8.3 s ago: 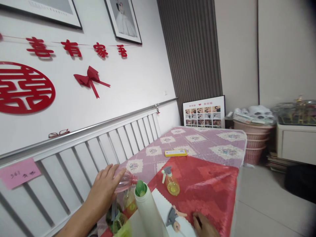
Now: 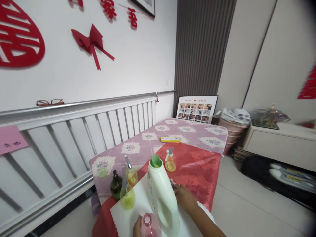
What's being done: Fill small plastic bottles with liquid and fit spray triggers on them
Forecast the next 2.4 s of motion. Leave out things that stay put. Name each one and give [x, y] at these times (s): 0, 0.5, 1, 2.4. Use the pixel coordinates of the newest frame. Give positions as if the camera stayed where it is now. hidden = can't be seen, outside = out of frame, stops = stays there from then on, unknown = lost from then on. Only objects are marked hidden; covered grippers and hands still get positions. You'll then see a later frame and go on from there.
gray spray trigger with peach lever: hidden [198, 174] [210, 192] [161, 223]

